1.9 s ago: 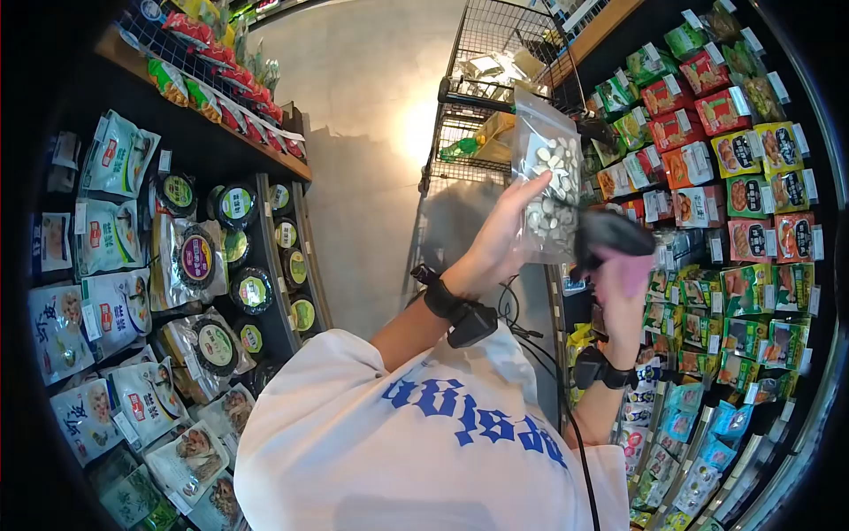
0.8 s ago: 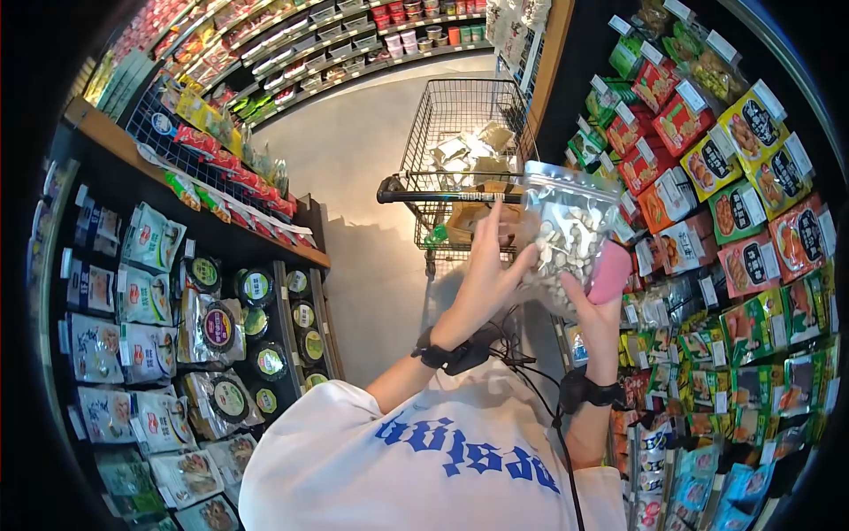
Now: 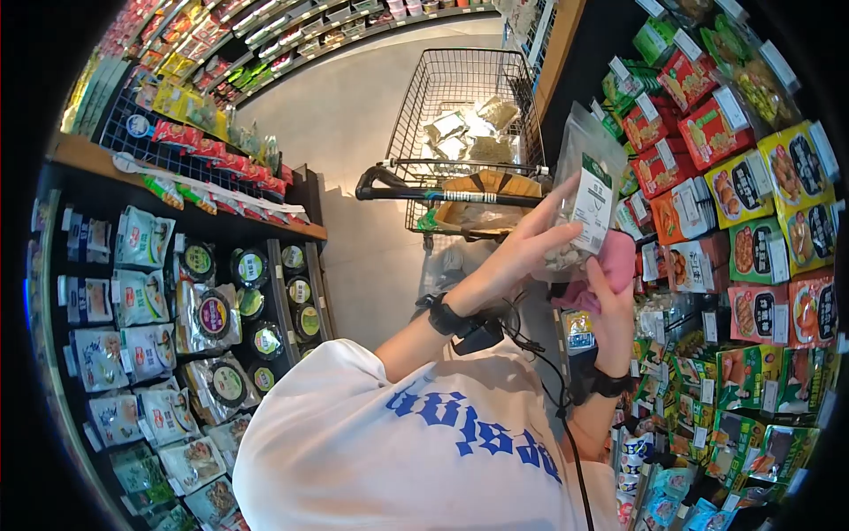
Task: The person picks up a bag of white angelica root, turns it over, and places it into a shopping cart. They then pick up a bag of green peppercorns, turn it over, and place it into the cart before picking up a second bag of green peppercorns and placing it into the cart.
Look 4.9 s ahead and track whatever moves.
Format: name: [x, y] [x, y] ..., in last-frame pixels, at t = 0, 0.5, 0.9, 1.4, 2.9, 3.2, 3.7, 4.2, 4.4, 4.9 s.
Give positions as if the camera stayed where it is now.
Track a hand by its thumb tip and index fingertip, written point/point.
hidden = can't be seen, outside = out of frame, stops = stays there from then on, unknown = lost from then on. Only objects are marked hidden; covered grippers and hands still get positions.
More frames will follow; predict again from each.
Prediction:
pink cleaning cloth with black edge: [612, 263] [538, 114] [511, 115] [628, 216] [718, 319] [730, 316] [697, 313] [636, 361] [600, 366] [544, 346]
clear bag of white angelica root: [584, 196] [582, 148] [458, 129] stops
clear bag of white angelica root: hidden hidden hidden hidden hidden hidden [675, 308] [642, 333] [594, 324] [476, 328]
left hand: [580, 232]/[578, 177] [461, 87]/[474, 87] [422, 63]/[431, 56] [573, 131]/[580, 132] [419, 333]/[427, 331] [457, 333]/[462, 333] [415, 363]/[426, 352] [390, 375]/[405, 365] [427, 363]/[432, 341] [457, 359]/[460, 310]
right hand: [596, 266]/[598, 244] [501, 126]/[527, 100] [501, 105]/[505, 105] [624, 206]/[628, 205] [713, 309]/[718, 313] [727, 299]/[731, 303] [701, 314]/[705, 310] [644, 361]/[642, 360] [604, 363]/[606, 354] [546, 347]/[552, 326]

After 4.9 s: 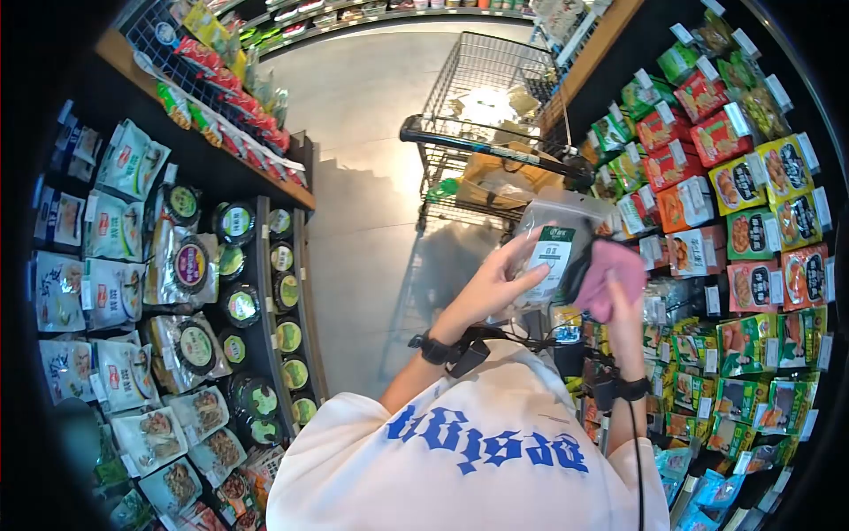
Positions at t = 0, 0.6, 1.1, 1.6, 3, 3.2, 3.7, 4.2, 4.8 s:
pink cleaning cloth with black edge: [609, 277] [647, 299] [694, 249] [687, 181] [561, 117] [584, 108] [605, 150] [684, 248] [717, 302]
clear bag of white angelica root: [553, 252] [521, 203] [627, 203] [662, 188] [543, 47] [547, 58] [599, 99] [683, 215] [702, 286]
left hand: [548, 273]/[546, 227] [533, 218]/[503, 173] [632, 205]/[614, 160] [661, 213]/[650, 179] [538, 39]/[512, 18] [534, 41]/[521, 37] [607, 104]/[604, 117] [673, 203]/[679, 211] [713, 304]/[712, 263]
right hand: [615, 275]/[613, 262] [659, 292]/[651, 285] [704, 245]/[694, 242] [677, 199]/[692, 156] [573, 93]/[559, 91] [572, 95]/[576, 93] [602, 158]/[603, 135] [669, 253]/[675, 242] [712, 304]/[708, 284]

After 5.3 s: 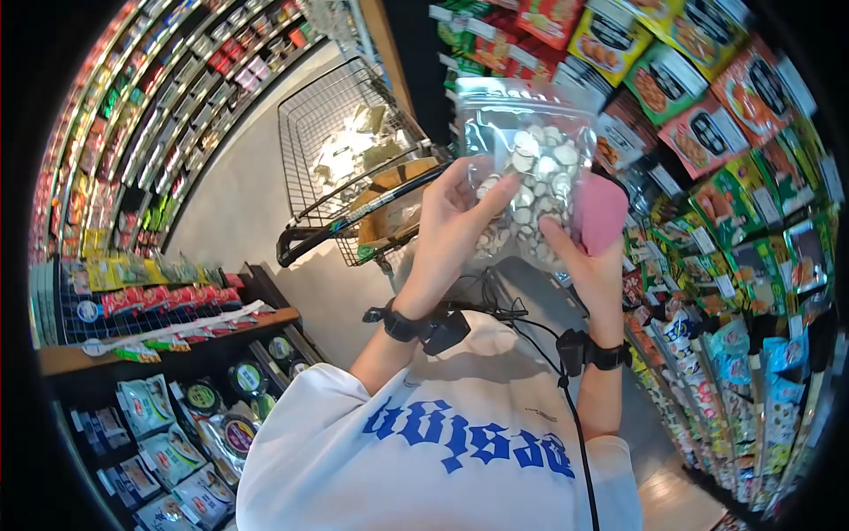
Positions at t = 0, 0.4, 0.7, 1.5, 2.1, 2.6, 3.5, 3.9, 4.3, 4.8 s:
pink cleaning cloth with black edge: [601, 212] [462, 137] [322, 147] [323, 146] [564, 210] [617, 262] [628, 246] [631, 243] [641, 230] [624, 237]
clear bag of white angelica root: [527, 173] [398, 118] [310, 144] [289, 162] [504, 191] [596, 246] [612, 227] [610, 225] [620, 210] [614, 211]
left hand: [513, 188]/[501, 160] [394, 146]/[350, 108] [306, 144]/[328, 131] [278, 162]/[287, 154] [498, 183]/[495, 173] [591, 247]/[581, 229] [605, 229]/[603, 206] [608, 225]/[611, 200] [615, 213]/[619, 188] [605, 215]/[598, 191]
right hand: [548, 227]/[560, 190] [420, 157]/[437, 128] [318, 159]/[320, 129] [309, 168]/[316, 150] [555, 199]/[546, 200] [607, 255]/[609, 250] [620, 237]/[624, 238] [623, 233]/[628, 234] [627, 224]/[632, 222] [609, 230]/[615, 232]

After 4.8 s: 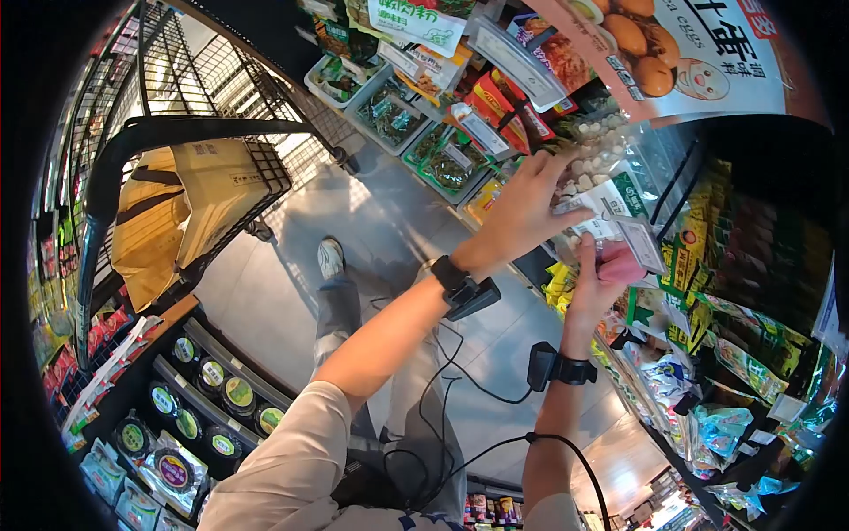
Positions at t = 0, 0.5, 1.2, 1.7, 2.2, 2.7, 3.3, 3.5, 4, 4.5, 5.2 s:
pink cleaning cloth with black edge: [618, 263] [620, 253] [620, 254] [620, 246] [614, 249] [607, 238] [614, 253] [640, 287] [613, 273] [373, 343] hidden
clear bag of white angelica root: [608, 202] [617, 186] [609, 187] [613, 181] [608, 188] [608, 184] [612, 187] [624, 184] [608, 175] hidden hidden
left hand: [584, 215]/[575, 151] [583, 197]/[582, 146] [562, 196]/[571, 149] [565, 180]/[573, 135] [558, 193]/[559, 154] [558, 177]/[560, 148] [599, 206]/[590, 145] [615, 200]/[601, 167] [585, 235]/[584, 217] unknown
right hand: [587, 239]/[600, 244] [610, 221]/[617, 222] [577, 229]/[604, 217] [584, 210]/[602, 204] [579, 223]/[591, 223] [583, 211]/[593, 202] [603, 245]/[604, 233] [626, 281]/[634, 263] [610, 275]/[608, 259] [303, 460]/[305, 393] unknown

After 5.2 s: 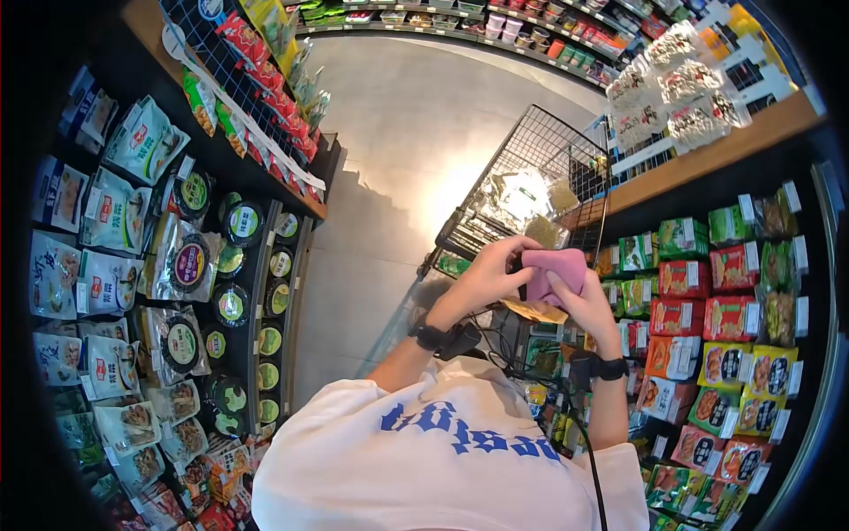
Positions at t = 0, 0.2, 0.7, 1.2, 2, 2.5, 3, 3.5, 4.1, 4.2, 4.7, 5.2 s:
pink cleaning cloth with black edge: [554, 275] [573, 217] [568, 178] stops
clear bag of white angelica root: [517, 196] [517, 196] [520, 197] [545, 205] [655, 384] [655, 450] [654, 421] [617, 429] [597, 433] [598, 432] [599, 430] [612, 424]
left hand: [533, 273]/[540, 251] [507, 225]/[504, 204] [495, 201]/[490, 195] [496, 195]/[495, 189] [631, 381]/[635, 362] [641, 455]/[648, 438] [636, 432]/[644, 414] [609, 429]/[605, 413] [593, 424]/[594, 417] [591, 424]/[594, 417] [593, 423]/[596, 416] [604, 424]/[614, 412]
right hand: [551, 279]/[549, 268] [578, 209]/[576, 204] [534, 210]/[537, 213] [556, 202]/[559, 201] [664, 403]/[668, 396] [660, 462]/[663, 455] [639, 439]/[658, 425] [612, 443]/[614, 436] [594, 441]/[594, 441] [596, 440]/[597, 440] [601, 437]/[600, 438] [606, 431]/[609, 431]

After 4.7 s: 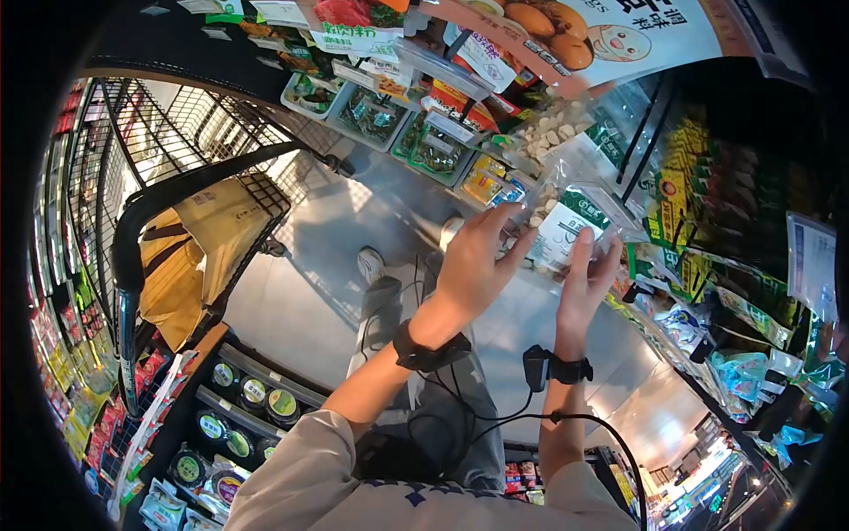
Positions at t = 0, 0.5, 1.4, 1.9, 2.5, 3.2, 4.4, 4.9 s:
clear bag of white angelica root: [565, 226] [586, 173] [585, 158] [581, 173] [570, 173] [563, 173] stops
left hand: [527, 236]/[517, 209] [566, 192]/[552, 146] [523, 146]/[520, 138] [523, 169]/[525, 156] [512, 161]/[516, 149] [501, 245]/[500, 226] [238, 332]/[242, 326] [212, 368]/[218, 365]
right hand: [587, 234]/[595, 224] [587, 200]/[601, 183] [566, 181]/[584, 171] [558, 192]/[578, 182] [562, 192]/[574, 187] [591, 295]/[588, 273] [703, 38]/[713, 32] [700, 38]/[711, 32]

